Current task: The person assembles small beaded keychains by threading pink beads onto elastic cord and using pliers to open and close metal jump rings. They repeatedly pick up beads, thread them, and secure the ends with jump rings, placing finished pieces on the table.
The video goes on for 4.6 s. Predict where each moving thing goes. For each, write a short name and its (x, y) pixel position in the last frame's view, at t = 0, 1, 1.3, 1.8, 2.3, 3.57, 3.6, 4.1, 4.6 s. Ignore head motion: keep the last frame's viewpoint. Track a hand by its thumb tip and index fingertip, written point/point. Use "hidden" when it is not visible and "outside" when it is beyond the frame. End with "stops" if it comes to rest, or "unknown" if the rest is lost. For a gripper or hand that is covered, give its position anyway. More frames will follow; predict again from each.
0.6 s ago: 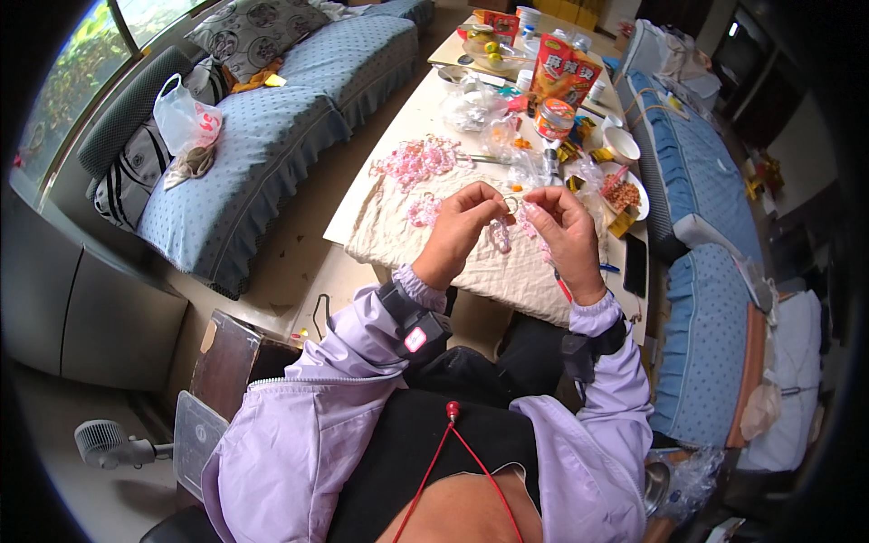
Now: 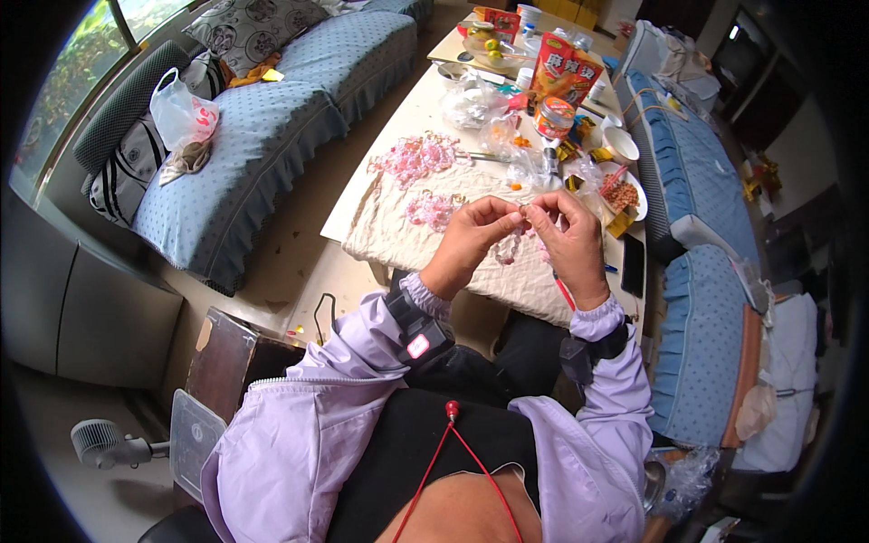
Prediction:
pink beaded keychain with gold clasp: (511, 242) (515, 226) (523, 224) (519, 225) (507, 216) (444, 211) stops
pink beaded keychain with gold clasp: hidden hidden hidden hidden hidden hidden hidden (470, 281) (469, 260)
left hand: (517, 218)/(520, 214) (529, 237)/(526, 209) (524, 238)/(522, 220) (514, 248)/(515, 234) (493, 246)/(495, 226) (425, 239)/(428, 234) (425, 239)/(428, 234) (468, 253)/(482, 263) (472, 243)/(475, 243)
right hand: (532, 210)/(538, 210) (543, 203)/(548, 202) (544, 201)/(550, 200) (541, 199)/(547, 199) (527, 189)/(533, 189) (457, 205)/(457, 197) (458, 202)/(459, 195) (486, 273)/(480, 264) (535, 242)/(533, 233)

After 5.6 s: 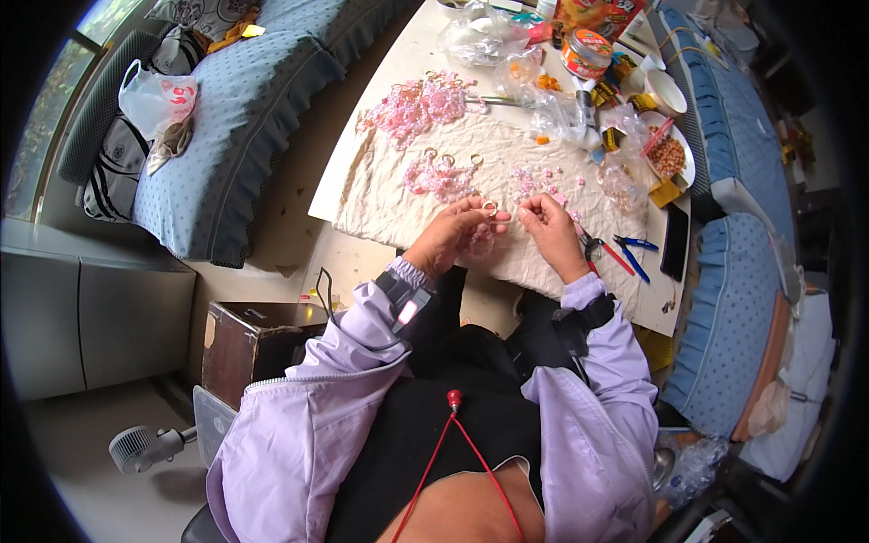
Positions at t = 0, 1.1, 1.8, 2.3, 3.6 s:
pink beaded keychain with gold clasp: (479, 235) (505, 228) (514, 238) (512, 248) (510, 264)
small pink bead charm: (516, 214) (525, 216) (529, 224) (532, 228) hidden
left hand: (487, 211)/(492, 210) (513, 213)/(508, 213) (524, 224)/(521, 218) (526, 229)/(524, 225) (530, 237)/(528, 241)
right hand: (520, 211)/(522, 210) (528, 211)/(531, 215) (532, 224)/(544, 223) (537, 232)/(548, 230) (534, 243)/(545, 240)

